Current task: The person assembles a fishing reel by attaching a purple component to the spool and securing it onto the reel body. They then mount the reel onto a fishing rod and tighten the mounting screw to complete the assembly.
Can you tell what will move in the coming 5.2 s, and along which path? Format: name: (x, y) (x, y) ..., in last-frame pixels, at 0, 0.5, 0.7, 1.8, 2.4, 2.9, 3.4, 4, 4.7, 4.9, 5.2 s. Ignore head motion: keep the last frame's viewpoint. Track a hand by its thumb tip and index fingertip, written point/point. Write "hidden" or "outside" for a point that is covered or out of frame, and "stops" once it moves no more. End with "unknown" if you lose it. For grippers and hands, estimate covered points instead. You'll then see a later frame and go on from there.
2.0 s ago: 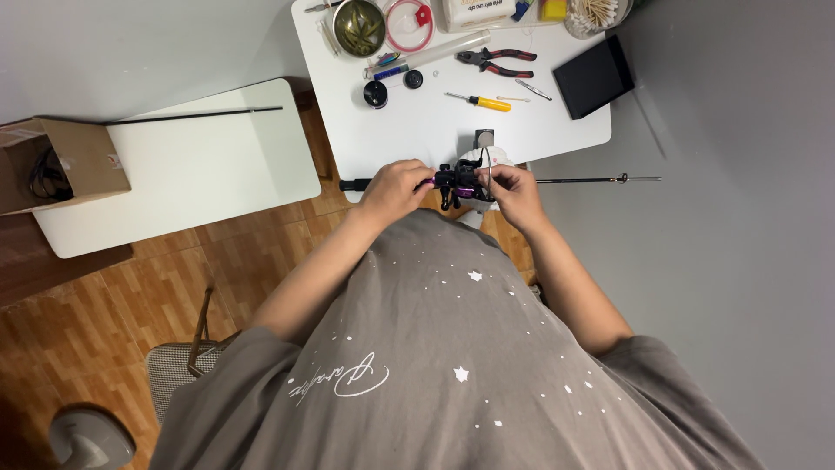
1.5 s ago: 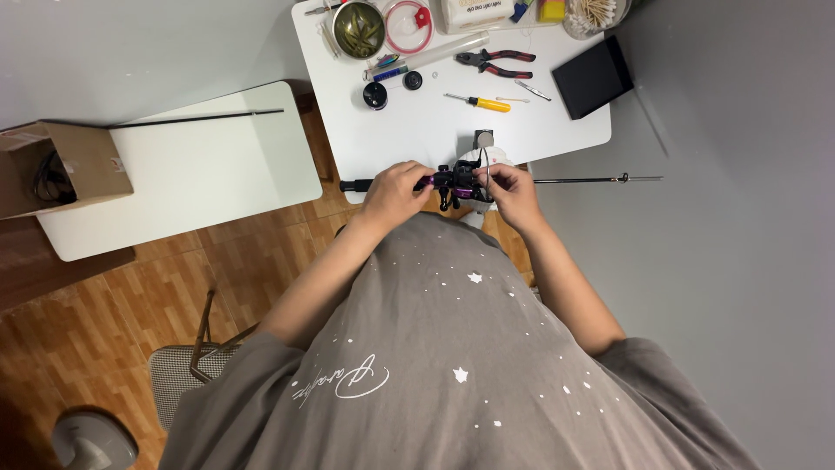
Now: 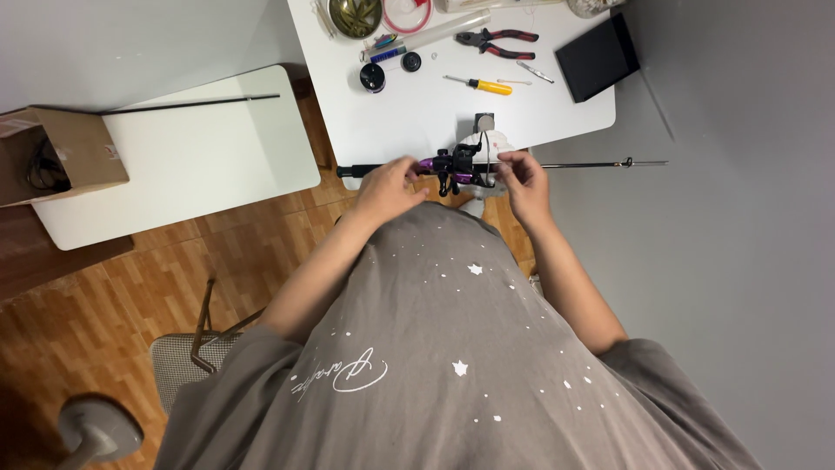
black and purple fishing reel: (455, 166) (455, 158) (450, 159) (439, 159) stops
left hand: (427, 191)/(416, 170) (463, 196)/(455, 192) (466, 194)/(470, 191) (418, 206)/(420, 228) (444, 215)/(434, 233) (398, 198)/(393, 225) (447, 218)/(444, 237) (406, 201)/(391, 220) (438, 185)/(433, 162) (436, 176)/(433, 164) (419, 175)/(406, 146)
right hand: (500, 167)/(498, 156) (483, 185)/(480, 177) (493, 181)/(491, 173) (503, 165)/(497, 160) stops

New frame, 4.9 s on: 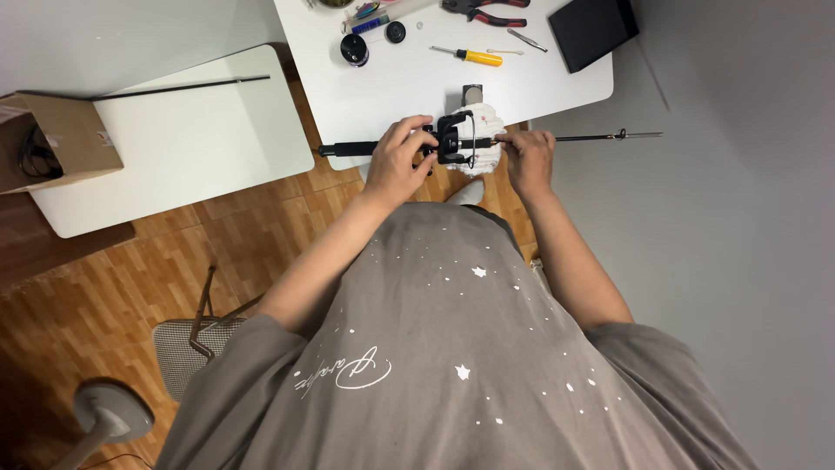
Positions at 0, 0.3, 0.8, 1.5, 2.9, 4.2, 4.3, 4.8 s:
left hand: (434, 157)/(431, 145) (417, 156)/(402, 127) (417, 177)/(404, 183) (413, 193)/(408, 208) (443, 207)/(437, 217) (390, 185)/(387, 199) (393, 183)/(392, 201) (437, 178)/(434, 192)

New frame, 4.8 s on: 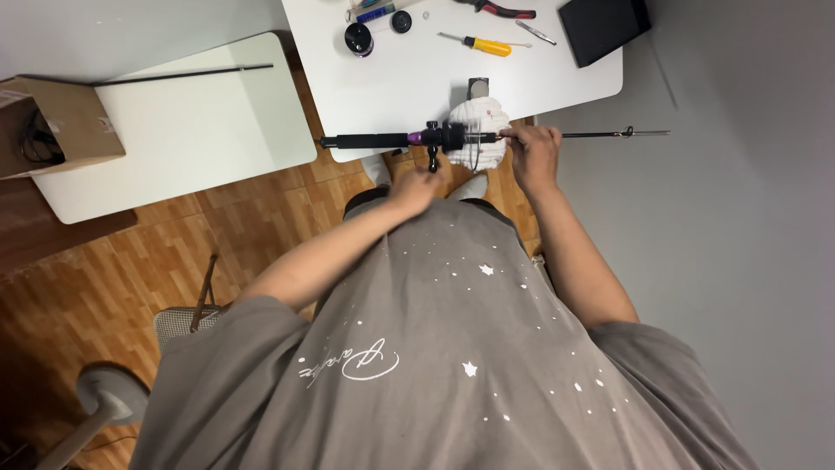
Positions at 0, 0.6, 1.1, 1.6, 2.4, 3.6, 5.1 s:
left hand: (443, 171)/(439, 186) (464, 203)/(460, 218) (404, 186)/(400, 197) (469, 199)/(467, 214) (449, 202)/(462, 212) (463, 204)/(461, 219) (444, 216)/(444, 222)

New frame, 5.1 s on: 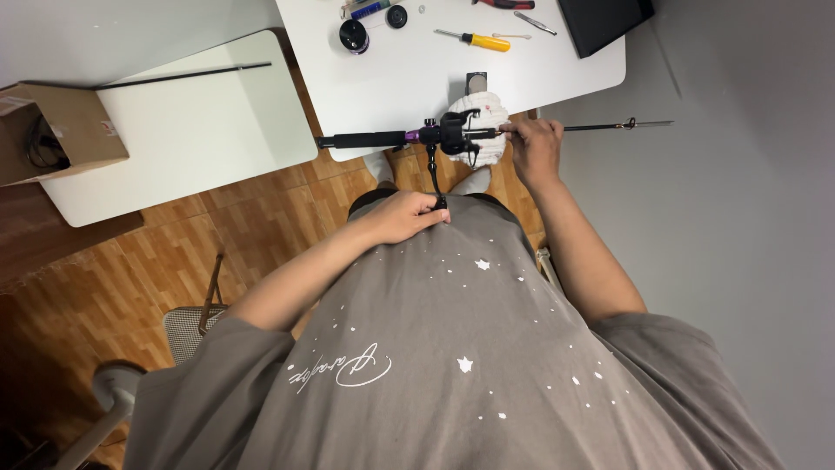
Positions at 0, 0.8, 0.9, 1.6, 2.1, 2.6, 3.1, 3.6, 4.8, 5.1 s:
left hand: (445, 214)/(445, 220) (446, 193)/(442, 209) (445, 197)/(440, 212) (440, 189)/(436, 208) (444, 204)/(435, 219) (426, 179)/(425, 192) (457, 205)/(458, 219) (387, 184)/(389, 202) (388, 179)/(390, 197) (453, 201)/(447, 216)

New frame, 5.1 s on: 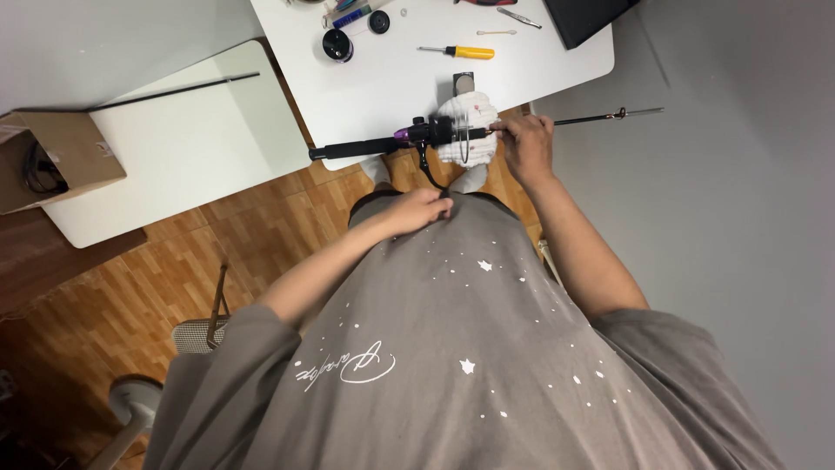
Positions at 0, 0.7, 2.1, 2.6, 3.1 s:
cotton swab: (496, 33) (496, 33) (477, 41) (443, 131) (434, 133)
left hand: (450, 202)/(445, 217) (394, 187)/(389, 204) (418, 132)/(424, 117) (421, 138)/(427, 122) (417, 140)/(423, 125)
right hand: (500, 132)/(494, 130) (500, 134)/(496, 131) (487, 48)/(487, 46) (454, 129)/(456, 125) (444, 136)/(446, 132)

